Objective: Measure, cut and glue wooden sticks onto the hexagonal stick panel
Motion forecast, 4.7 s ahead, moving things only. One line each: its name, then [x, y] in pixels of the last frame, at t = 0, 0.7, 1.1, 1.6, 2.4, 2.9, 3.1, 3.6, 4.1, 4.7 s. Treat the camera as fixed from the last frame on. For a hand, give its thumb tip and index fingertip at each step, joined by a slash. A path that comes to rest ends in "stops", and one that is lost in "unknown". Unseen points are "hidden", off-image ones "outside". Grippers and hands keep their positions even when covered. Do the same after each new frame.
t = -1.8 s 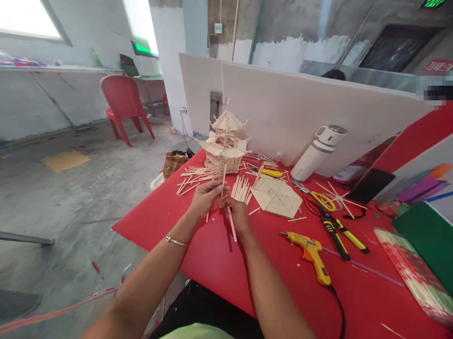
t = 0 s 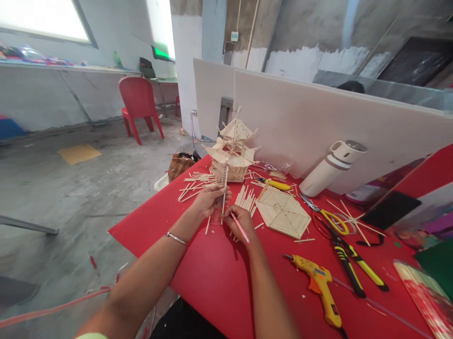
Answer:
pink pencil: [239, 227] [239, 228] [239, 228] [240, 228] [257, 223] [255, 219] [255, 218] [254, 219] [257, 219] [236, 230]
left hand: [227, 190]/[226, 189] [227, 192]/[226, 190] [227, 192]/[226, 190] [228, 192]/[227, 191] [227, 189]/[226, 189] [233, 193]/[229, 193] [234, 194]/[231, 194] [234, 196]/[231, 196] [235, 196]/[231, 196] [228, 191]/[226, 190]
right hand: [224, 215]/[226, 219] [224, 218]/[225, 220] [223, 217]/[226, 220] [223, 217]/[225, 220] [244, 203]/[237, 197] [238, 200]/[234, 197] [239, 200]/[234, 197] [239, 201]/[233, 197] [240, 201]/[234, 198] [227, 207]/[227, 210]

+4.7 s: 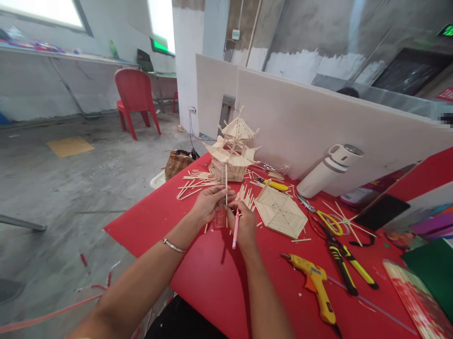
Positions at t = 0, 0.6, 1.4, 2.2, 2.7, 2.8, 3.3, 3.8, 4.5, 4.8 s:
pink pencil: [236, 229] [221, 228] [228, 227] [232, 231] [235, 230] [231, 231] [230, 228] [230, 230] [231, 235] [230, 236]
clear plastic ruler: [220, 196] [206, 187] [215, 199] [215, 196] [221, 195] [223, 196] [228, 199] stops
thin wooden stick: [226, 193] [214, 219] stops
thin wooden stick: hidden [225, 199] [225, 199] [232, 208] [230, 188] [233, 191] [239, 195] stops
left hand: [229, 190]/[227, 189] [212, 181]/[211, 181] [221, 193]/[223, 193] [223, 191]/[220, 191] [228, 190]/[228, 190] [229, 190]/[229, 189] [238, 201]/[234, 198] stops
right hand: [227, 207]/[227, 209] [218, 214]/[219, 217] [232, 219]/[231, 219] [242, 229]/[237, 223] [232, 218]/[234, 218] [231, 220]/[231, 219] [226, 217]/[231, 214] [230, 216]/[233, 216] [230, 218]/[231, 222] [231, 219]/[231, 222]

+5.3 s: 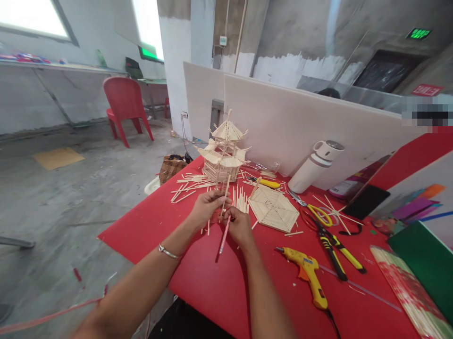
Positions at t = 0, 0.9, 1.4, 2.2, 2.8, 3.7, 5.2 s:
clear plastic ruler: [221, 195] [217, 200] [217, 199] [206, 196] [214, 194] [220, 197] [220, 197]
thin wooden stick: [226, 195] [223, 197] [223, 196] [221, 206] [227, 188] [226, 196] [226, 196]
left hand: [228, 200]/[227, 196] [225, 199]/[224, 197] [225, 199]/[224, 197] [214, 189]/[213, 186] [222, 194]/[222, 192] [228, 201]/[228, 198] [228, 200]/[228, 198]
right hand: [224, 218]/[225, 221] [217, 225]/[222, 224] [218, 225]/[223, 224] [224, 223]/[222, 224] [225, 213]/[228, 216] [225, 218]/[225, 221] [224, 218]/[226, 221]

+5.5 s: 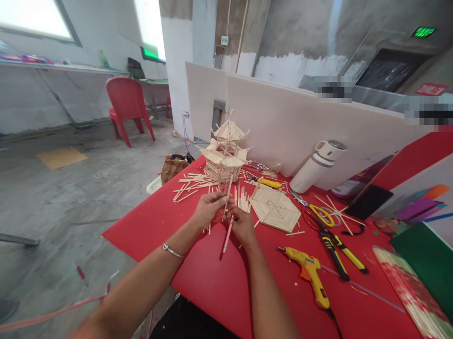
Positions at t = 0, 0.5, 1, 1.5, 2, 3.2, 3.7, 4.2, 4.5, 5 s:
pink pencil: [229, 234] [227, 235] [254, 213] [251, 213] [253, 212] [229, 224] [227, 227] [229, 227] [236, 223] [238, 229]
clear plastic ruler: [223, 196] [220, 195] [216, 199] [220, 198] [219, 198] [214, 199] [202, 190] [211, 201] [212, 199] [222, 198]
thin wooden stick: [229, 195] [226, 194] [220, 199] [223, 200] [222, 200] [219, 196] [214, 220] stops
left hand: [230, 199]/[229, 197] [227, 196]/[227, 195] [225, 194]/[225, 195] [228, 197]/[228, 200] [228, 197]/[228, 199] [221, 192]/[221, 192] [207, 186]/[208, 187] [218, 194]/[218, 195] [220, 192]/[219, 193] [232, 200]/[232, 196]
right hand: [226, 217]/[228, 221] [225, 217]/[226, 221] [242, 201]/[236, 196] [237, 201]/[231, 201] [240, 201]/[234, 201] [223, 212]/[222, 213] [226, 216]/[226, 217] [236, 220]/[233, 218] [233, 219]/[233, 217] [231, 215]/[230, 217]

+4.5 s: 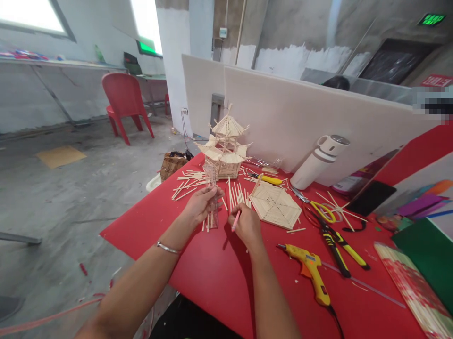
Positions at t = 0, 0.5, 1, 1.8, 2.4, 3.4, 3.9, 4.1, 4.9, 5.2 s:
pink pencil: [236, 220] [237, 227] [237, 230] [236, 231] [236, 232] [238, 230] [238, 231] [238, 232] [244, 224] [250, 220]
clear plastic ruler: [211, 197] [221, 196] [224, 194] [225, 195] [224, 195] [218, 201] stops
thin wooden stick: [230, 195] [228, 193] [230, 193] [233, 194] [232, 194] [224, 199] stops
left hand: [219, 189]/[218, 191] [231, 197]/[231, 194] [233, 198]/[232, 196] [233, 197]/[232, 194] [232, 197]/[231, 195] [228, 196]/[226, 195] [228, 195]/[225, 195] [227, 194]/[223, 194] [225, 193]/[223, 194] [229, 196]/[226, 196]
right hand: [232, 217]/[232, 214] [230, 213]/[230, 214] [230, 213]/[230, 217] [233, 216]/[228, 220] [231, 216]/[228, 219] [227, 223]/[227, 224] [225, 222]/[226, 225] [225, 222]/[226, 225] [230, 207]/[228, 211] [238, 202]/[231, 198]

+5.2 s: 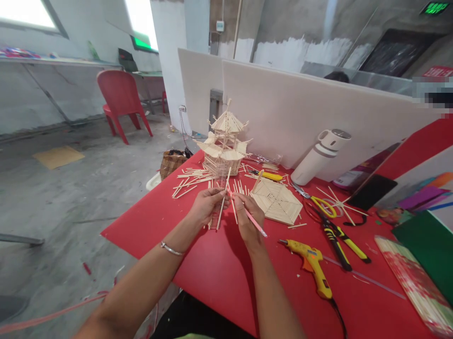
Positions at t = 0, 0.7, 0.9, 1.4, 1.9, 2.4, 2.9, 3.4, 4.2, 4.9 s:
pink pencil: [251, 217] [252, 218] [253, 218] [253, 219] [250, 219] [243, 221] [240, 223] [242, 221] [242, 221] [231, 224]
clear plastic ruler: [219, 198] [220, 198] [220, 198] [220, 199] [218, 196] [226, 195] [225, 197] [218, 197] [216, 203] [198, 182]
left hand: [229, 193]/[226, 193] [230, 193]/[226, 193] [230, 193]/[227, 194] [231, 194]/[227, 194] [228, 190]/[225, 190] [235, 198]/[233, 196] [235, 201]/[234, 198] [230, 194]/[228, 193] [229, 195]/[225, 197] [202, 176]/[204, 182]
right hand: [238, 199]/[232, 195] [237, 200]/[232, 199] [237, 200]/[233, 200] [237, 200]/[233, 199] [234, 200]/[234, 201] [227, 210]/[230, 209] [228, 211]/[229, 212] [222, 215]/[229, 216] [219, 219]/[227, 218] [222, 215]/[222, 219]

